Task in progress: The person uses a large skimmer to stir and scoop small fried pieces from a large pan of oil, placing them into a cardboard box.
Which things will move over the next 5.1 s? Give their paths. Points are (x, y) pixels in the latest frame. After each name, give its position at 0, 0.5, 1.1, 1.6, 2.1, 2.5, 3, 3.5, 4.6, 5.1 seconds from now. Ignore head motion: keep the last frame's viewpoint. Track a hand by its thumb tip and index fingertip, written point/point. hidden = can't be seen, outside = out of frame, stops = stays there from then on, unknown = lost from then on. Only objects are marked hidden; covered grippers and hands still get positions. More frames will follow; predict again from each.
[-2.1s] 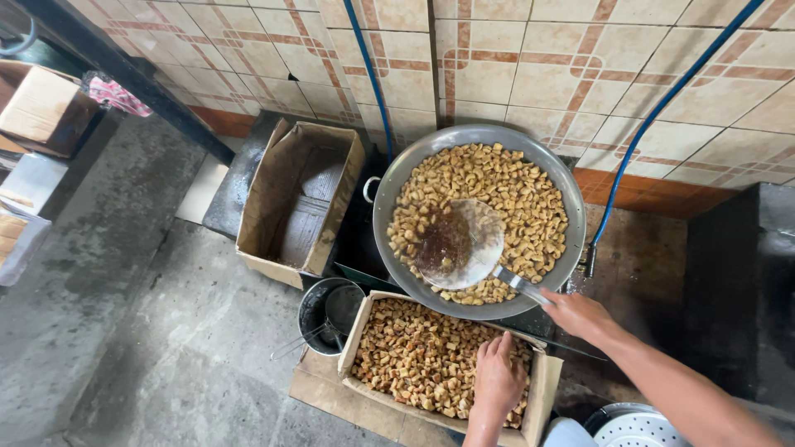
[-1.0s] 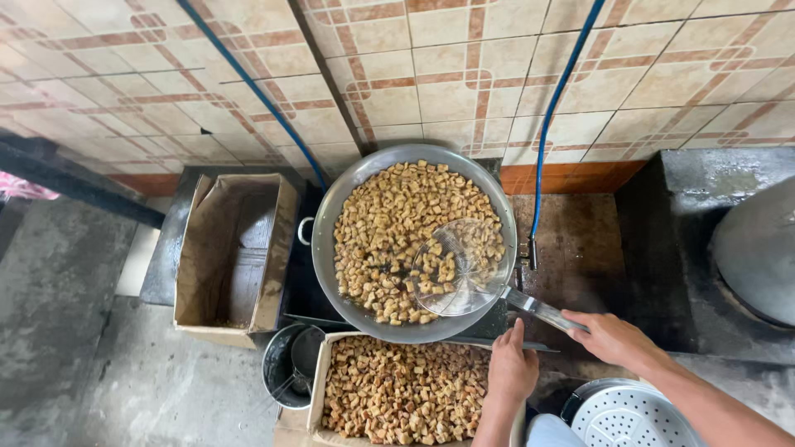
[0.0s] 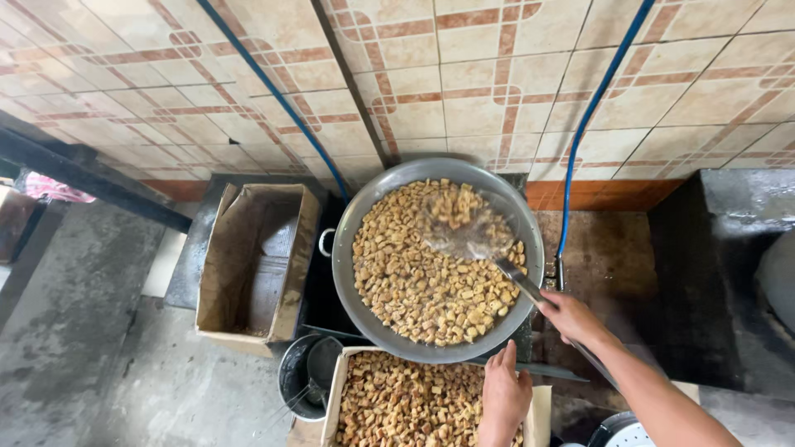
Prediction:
long-handled wire skimmer: (475, 235) (435, 234) (418, 254) (413, 277) (430, 304) (455, 302) (484, 298) (491, 256) (434, 228) (400, 255)
left hand: (523, 372)/(508, 342) (502, 374)/(489, 346) (478, 394)/(457, 368) (477, 412)/(460, 380) (501, 397)/(483, 366) (520, 401)/(501, 367) (531, 394)/(514, 362) (536, 389)/(519, 356) (516, 371)/(497, 341) (493, 380)/(479, 352)
right hand: (541, 305)/(541, 291) (493, 291)/(493, 278) (488, 296)/(482, 284) (493, 327)/(486, 310) (527, 355)/(516, 333) (563, 351)/(550, 329) (586, 354)/(574, 333) (571, 331)/(570, 311) (496, 283)/(494, 271) (472, 298)/(468, 288)

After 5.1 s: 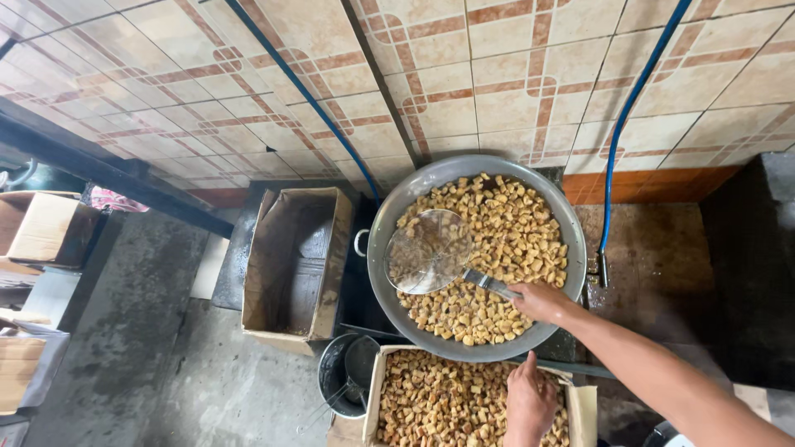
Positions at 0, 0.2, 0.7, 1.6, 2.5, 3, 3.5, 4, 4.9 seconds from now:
long-handled wire skimmer: (440, 257) (448, 252) (458, 295) (525, 303) (517, 255) (559, 214) (524, 271) (482, 283) (557, 263)
left hand: (545, 383)/(528, 354) (543, 391)/(526, 362) (547, 403)/(523, 370) (598, 410)/(572, 374) outside/(667, 422) (671, 396)/(642, 368) outside/(534, 431) outside/(515, 434) outside/(603, 416)
right hand: (518, 298)/(512, 288) (527, 296)/(518, 281) (558, 340)/(548, 320) (645, 349)/(629, 328) (603, 383)/(604, 359) (607, 333)/(611, 323) (528, 390)/(535, 388) (507, 403)/(509, 397) (586, 393)/(598, 385)

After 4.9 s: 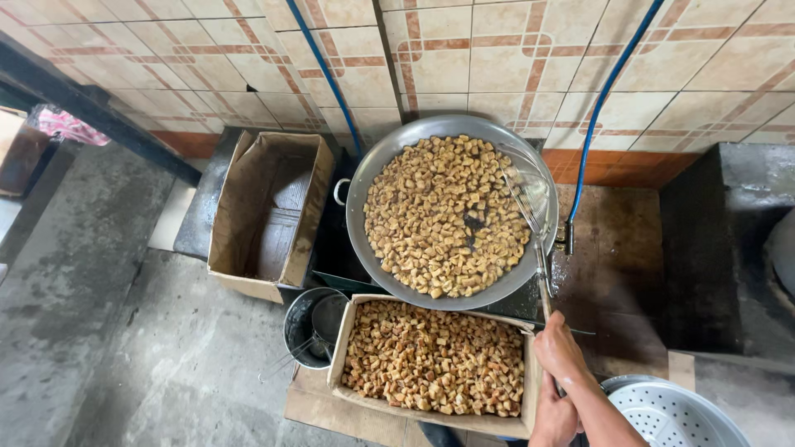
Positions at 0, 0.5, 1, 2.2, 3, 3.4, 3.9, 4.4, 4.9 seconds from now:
long-handled wire skimmer: (533, 211) (501, 241) (437, 219) (484, 267) (426, 245) (443, 239) (468, 288) (400, 240) (407, 241)
left hand: (583, 384)/(557, 349) (459, 417)/(452, 377) (421, 401)/(406, 358) (393, 409)/(397, 373) (334, 383)/(342, 342) (357, 394)/(364, 359) (329, 390)/(350, 364) (261, 323)/(285, 293) (283, 329)/(305, 300)
right hand: (544, 331)/(555, 325) (456, 351)/(461, 352) (407, 332)/(410, 333) (419, 355)/(431, 358) (359, 329)/(363, 329) (375, 343)/(382, 345) (373, 348)/(384, 354) (314, 290)/(320, 292) (323, 290)/(326, 294)

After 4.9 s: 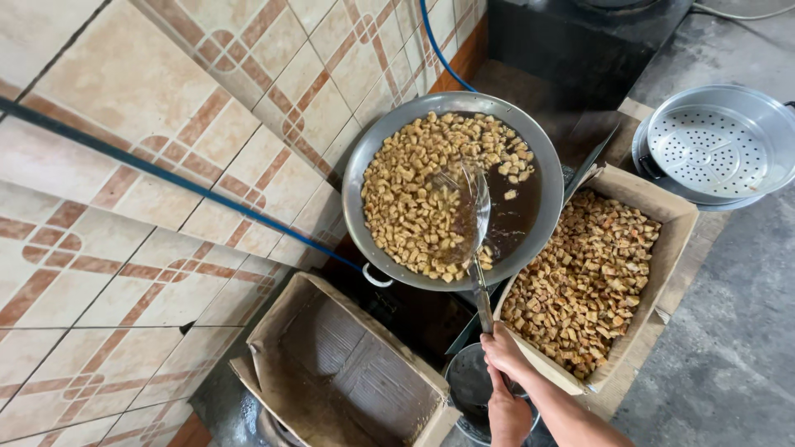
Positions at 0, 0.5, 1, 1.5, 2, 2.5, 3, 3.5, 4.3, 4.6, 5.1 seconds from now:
long-handled wire skimmer: (475, 217) (501, 185) (497, 251) (451, 223) (462, 234) (474, 199) (509, 241) (515, 246) (545, 235) (555, 218) (540, 197)
left hand: (514, 396)/(486, 358) (543, 393)/(522, 360) (431, 420)/(426, 382) (394, 421)/(390, 380) (435, 407)/(423, 370) (504, 429)/(475, 375) outside/(534, 391) (634, 441)/(595, 390) (654, 358)/(641, 327) (685, 337)/(654, 304) (689, 314)/(664, 275)
right hand: (481, 334)/(485, 333) (507, 332)/(522, 313) (443, 361)/(453, 356) (392, 353)/(398, 346) (430, 340)/(434, 343) (469, 345)/(482, 332) (527, 369)/(529, 371) (573, 374)/(582, 342) (643, 339)/(634, 311) (666, 309)/(652, 284) (671, 280)/(652, 260)

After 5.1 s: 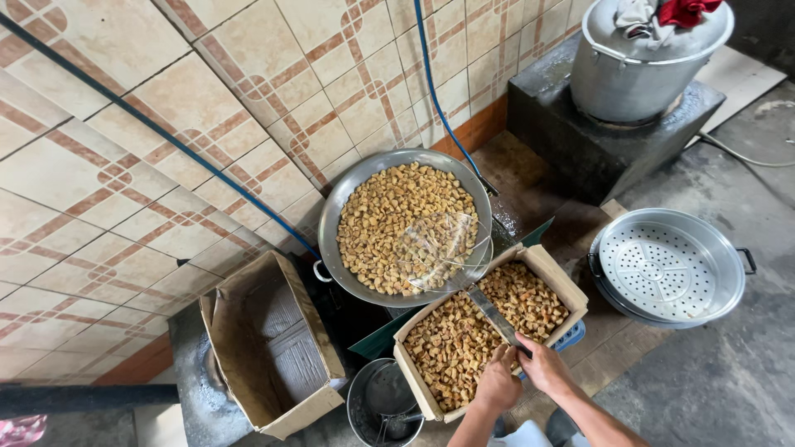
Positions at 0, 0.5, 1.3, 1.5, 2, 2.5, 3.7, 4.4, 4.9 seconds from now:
long-handled wire skimmer: (447, 257) (454, 250) (468, 237) (471, 234) (484, 211) (481, 198) (415, 173) (387, 187) (378, 218)
left hand: (508, 382)/(509, 348) (550, 349)/(541, 320) (572, 318)/(563, 294) (583, 303)/(571, 280) (594, 259)/(569, 240) (570, 241)/(537, 228) (493, 200)/(462, 205) (460, 220)/(440, 226) (450, 228)/(425, 236)
right hand: (520, 355)/(518, 336) (547, 322)/(540, 303) (567, 294)/(558, 278) (574, 284)/(565, 269) (593, 240)/(580, 228) (582, 227)/(571, 214) (493, 182)/(485, 177) (462, 177)/(455, 175) (458, 195)/(450, 196)

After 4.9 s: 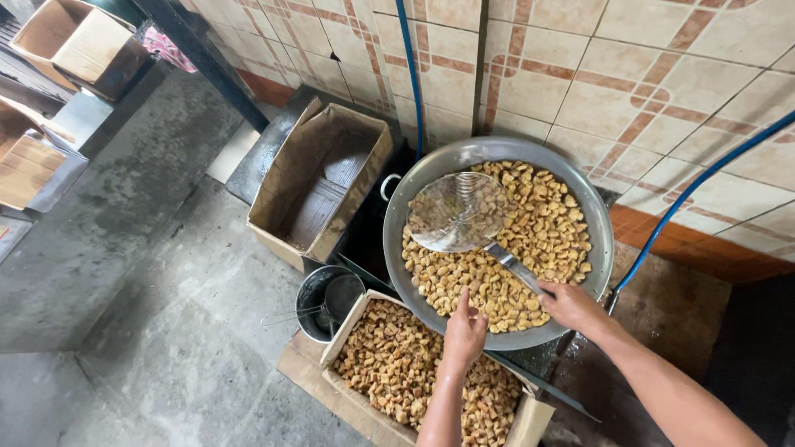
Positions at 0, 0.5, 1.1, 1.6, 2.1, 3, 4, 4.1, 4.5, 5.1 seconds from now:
long-handled wire skimmer: (463, 220) (457, 246) (467, 277) (492, 296) (533, 300) (547, 233) (486, 232) (488, 237) (476, 256) (496, 295)
left hand: (485, 315)/(463, 289) (475, 345)/(456, 320) (472, 376)/(452, 347) (498, 380)/(477, 350) (507, 376)/(485, 344) (537, 362)/(516, 330) (511, 349)/(493, 320) (508, 356)/(488, 326) (487, 371)/(468, 341) (502, 384)/(481, 352)
right hand: (544, 299)/(542, 287) (547, 316)/(538, 302) (560, 357)/(555, 338) (602, 388)/(596, 358) (649, 407)/(640, 375) (610, 334)/(614, 318) (550, 302)/(550, 287) (558, 311)/(558, 296) (552, 332)/(550, 317) (601, 383)/(593, 359)

